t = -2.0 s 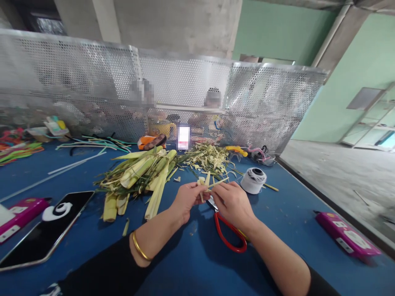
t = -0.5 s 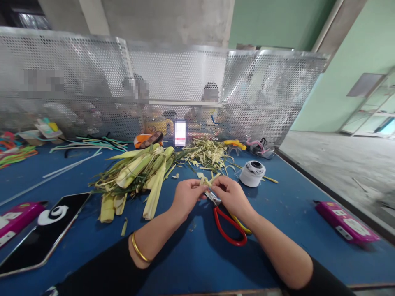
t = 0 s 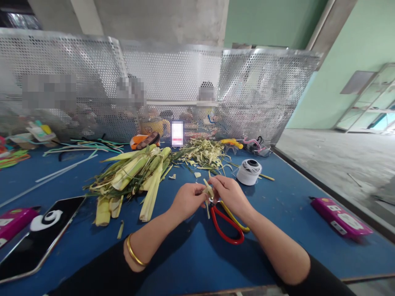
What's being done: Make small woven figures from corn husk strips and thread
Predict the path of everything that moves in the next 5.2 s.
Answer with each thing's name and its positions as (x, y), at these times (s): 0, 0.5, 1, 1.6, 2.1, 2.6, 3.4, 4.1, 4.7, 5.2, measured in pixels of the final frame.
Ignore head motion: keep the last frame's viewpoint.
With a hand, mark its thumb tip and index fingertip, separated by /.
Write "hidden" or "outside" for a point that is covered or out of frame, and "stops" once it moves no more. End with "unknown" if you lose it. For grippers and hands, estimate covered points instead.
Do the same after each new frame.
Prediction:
cross-shaped corn husk figure: (209, 191) (214, 200) (213, 201) (205, 191) (201, 187) (200, 186) (197, 183) (197, 181) (204, 193) (207, 196)
left hand: (211, 197)/(214, 200) (221, 205)/(220, 207) (223, 207)/(217, 212) (213, 191)/(208, 196) (206, 191)/(205, 193) (209, 187)/(202, 194) (206, 188)/(204, 190) (204, 183)/(201, 185) (211, 187)/(209, 194) (214, 194)/(208, 198)
right hand: (209, 181)/(210, 190) (216, 173)/(219, 182) (213, 178)/(215, 185) (210, 181)/(213, 187) (202, 194)/(200, 197) (198, 201)/(198, 207) (197, 206)/(196, 214) (208, 187)/(212, 197) (207, 182)/(211, 188) (210, 179)/(216, 187)

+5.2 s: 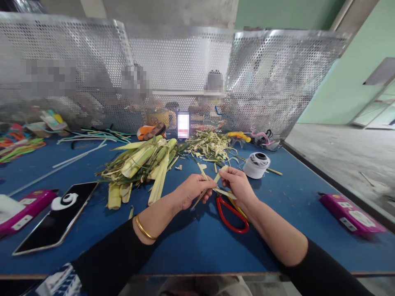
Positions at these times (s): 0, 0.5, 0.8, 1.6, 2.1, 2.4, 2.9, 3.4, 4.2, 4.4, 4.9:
cross-shaped corn husk figure: (213, 187) (216, 190) (216, 188) (217, 189) (215, 187) (218, 191) (212, 183) (205, 167) (203, 167) (205, 172) (206, 174)
left hand: (220, 185)/(214, 189) (224, 185)/(212, 191) (224, 184)/(214, 191) (222, 186)/(220, 196) (220, 189)/(215, 199) (218, 194)/(214, 203) (217, 176)/(217, 187) (213, 171)/(214, 172) (210, 170)/(209, 168) (212, 172)/(210, 173) (212, 172)/(208, 179)
right hand: (216, 170)/(223, 178) (218, 170)/(221, 175) (220, 168)/(224, 173) (218, 169)/(218, 170) (213, 176)/(217, 182) (216, 173)/(218, 180) (219, 167)/(220, 172) (232, 159)/(232, 166) (211, 178)/(212, 185) (215, 174)/(215, 175) (209, 182)/(215, 196)

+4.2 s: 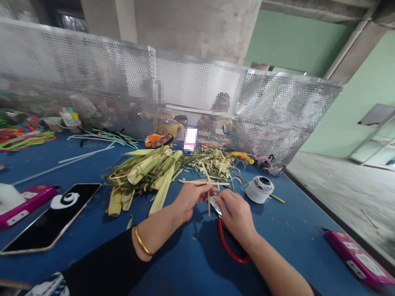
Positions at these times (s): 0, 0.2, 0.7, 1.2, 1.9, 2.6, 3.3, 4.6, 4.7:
cross-shaped corn husk figure: (209, 184) (210, 189) (212, 191) (219, 194) (212, 190) (214, 193) (214, 194) (214, 191) (216, 191)
left hand: (217, 188)/(215, 186) (218, 190)/(216, 191) (218, 191)/(213, 197) (223, 194)/(216, 205) (215, 186)/(216, 191) (217, 189)/(217, 193) (220, 195)/(219, 193) (217, 192)/(217, 189) (219, 193)/(218, 187)
right hand: (216, 196)/(216, 204) (220, 192)/(219, 193) (215, 200)/(218, 216) (222, 187)/(223, 197) (218, 192)/(214, 192) (219, 193)/(219, 201) (221, 192)/(219, 199) (240, 178)/(225, 189) (231, 181)/(226, 187)

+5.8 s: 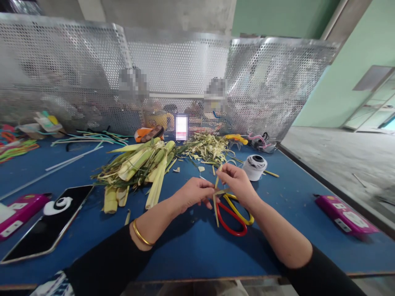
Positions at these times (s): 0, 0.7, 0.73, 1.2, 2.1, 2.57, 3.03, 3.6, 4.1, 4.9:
cross-shaped corn husk figure: (215, 192) (206, 178) (206, 178) (206, 178) (204, 184) (205, 177) (208, 178) (206, 176) (206, 178) (211, 179)
left hand: (218, 191)/(221, 196) (206, 176)/(211, 179) (206, 175)/(211, 178) (208, 174)/(211, 176) (209, 173)/(213, 178) (209, 175)/(213, 176) (211, 177)/(213, 178) (208, 176)/(208, 176) (210, 178)/(207, 180) (219, 183)/(217, 187)
right hand: (214, 174)/(219, 179) (212, 180)/(210, 184) (212, 180)/(209, 184) (209, 183)/(207, 187) (210, 182)/(205, 185) (207, 185)/(202, 185) (211, 180)/(209, 184) (214, 176)/(211, 172) (210, 184)/(205, 187) (215, 177)/(217, 184)

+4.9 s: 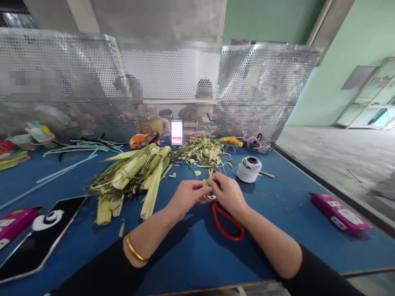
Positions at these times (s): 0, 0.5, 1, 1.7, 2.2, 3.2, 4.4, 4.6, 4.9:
cross-shaped corn husk figure: (207, 184) (203, 183) (205, 182) (207, 185) (207, 187) (212, 196) (197, 185) (196, 184) (198, 180)
left hand: (215, 187)/(213, 191) (206, 180)/(203, 181) (210, 185)/(207, 184) (206, 187)/(207, 187) (207, 191)/(211, 190) (218, 197)/(214, 199) (206, 179)/(203, 185) (205, 179)/(202, 182) (205, 175)/(206, 183)
right hand: (210, 181)/(213, 188) (207, 182)/(207, 183) (210, 176)/(212, 180) (207, 184)/(211, 186) (209, 184)/(207, 184) (212, 176)/(211, 177) (200, 201)/(199, 201) (199, 204)/(197, 207) (200, 196)/(198, 202)

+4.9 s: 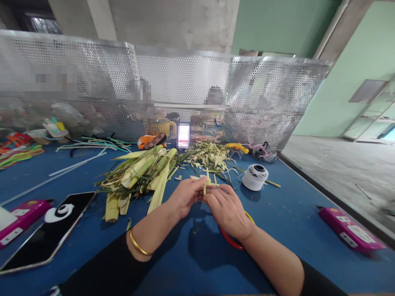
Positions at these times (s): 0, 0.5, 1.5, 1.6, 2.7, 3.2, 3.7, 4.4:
cross-shaped corn husk figure: (206, 183) (206, 182) (214, 195) (212, 197) (216, 200) (208, 181) (207, 183) (206, 184)
left hand: (213, 179)/(213, 187) (212, 184)/(211, 186) (222, 191)/(218, 199) (222, 191)/(215, 199) (226, 201)/(214, 211) (217, 184)/(216, 183) (216, 184)/(215, 183) (213, 184)/(212, 186)
right hand: (207, 200)/(204, 206) (249, 177)/(236, 180) (214, 185)/(218, 190) (213, 185)/(217, 191) (216, 186)/(219, 193) (209, 192)/(212, 204) (209, 194)/(214, 206) (214, 188)/(217, 196)

